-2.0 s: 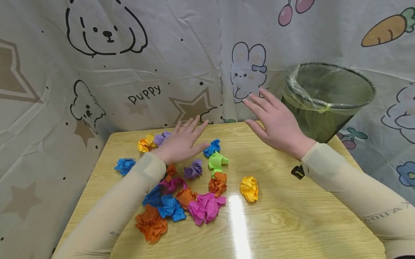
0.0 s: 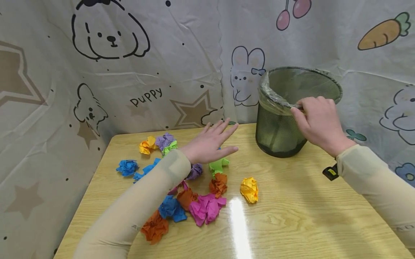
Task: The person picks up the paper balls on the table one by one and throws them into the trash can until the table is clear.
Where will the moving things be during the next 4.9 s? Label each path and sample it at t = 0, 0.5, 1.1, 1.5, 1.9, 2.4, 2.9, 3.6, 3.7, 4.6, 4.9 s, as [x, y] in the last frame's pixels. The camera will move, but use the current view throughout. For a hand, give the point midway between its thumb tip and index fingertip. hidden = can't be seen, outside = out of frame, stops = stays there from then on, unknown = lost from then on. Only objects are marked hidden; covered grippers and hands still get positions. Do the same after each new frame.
black mesh trash can with liner: [293, 110] [293, 110] [288, 110] [277, 112] [264, 114] [250, 116] [236, 116] [223, 117] stops
left hand: [233, 135] [234, 135] [237, 120] [241, 107] [239, 102] [223, 111] [208, 113] [193, 113] [192, 113] [196, 106] [181, 97]

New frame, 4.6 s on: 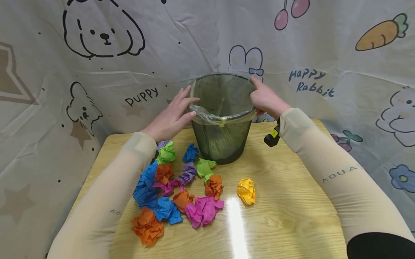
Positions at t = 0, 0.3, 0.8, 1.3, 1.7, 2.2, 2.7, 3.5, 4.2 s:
green crumpled paper ball: [166, 153] [166, 153] [166, 153] [166, 153] [166, 153] [173, 152] [175, 156] [166, 153] [158, 126]
left hand: [192, 106] [177, 97] [166, 125] [170, 145] [174, 148] [175, 151] [174, 157] [168, 148] [160, 123]

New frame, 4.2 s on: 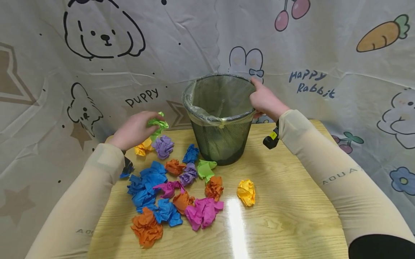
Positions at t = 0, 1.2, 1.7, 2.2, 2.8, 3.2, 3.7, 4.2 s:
green crumpled paper ball: [158, 127] [199, 84] [219, 95] [220, 98] [218, 138] stops
left hand: [160, 124] [198, 84] [218, 95] [220, 96] unknown

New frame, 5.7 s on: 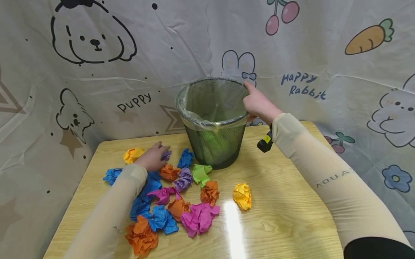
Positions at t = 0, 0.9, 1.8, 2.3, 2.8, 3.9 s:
purple crumpled paper ball: [165, 155] [166, 159] [160, 152] [153, 139] [148, 125] [163, 89]
left hand: [166, 153] [166, 158] [162, 151] [155, 138] [151, 123] [166, 90]

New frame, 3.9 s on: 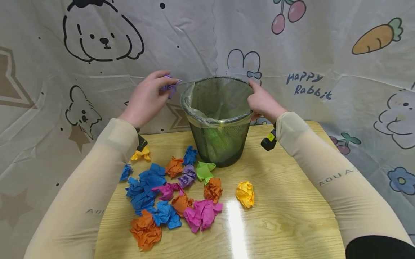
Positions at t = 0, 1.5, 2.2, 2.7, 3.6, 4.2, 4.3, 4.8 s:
purple crumpled paper ball: [170, 87] [215, 104] [230, 151] stops
left hand: [172, 88] [215, 105] [217, 99] [200, 91] [158, 108] [150, 132] [150, 135] [148, 145]

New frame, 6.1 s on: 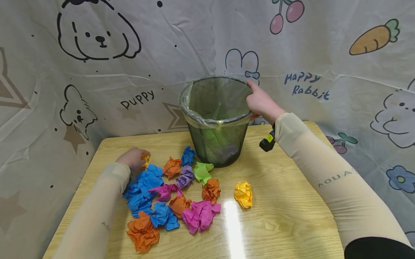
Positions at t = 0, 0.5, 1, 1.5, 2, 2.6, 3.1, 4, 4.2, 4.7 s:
yellow crumpled paper ball: [145, 160] [147, 156] [148, 142] [150, 126] [150, 112] [154, 98] [167, 86] [209, 97] [210, 99] [209, 102]
left hand: [145, 157] [146, 153] [148, 139] [149, 124] [150, 110] [155, 96] [168, 84] [207, 93] [209, 94] [210, 97]

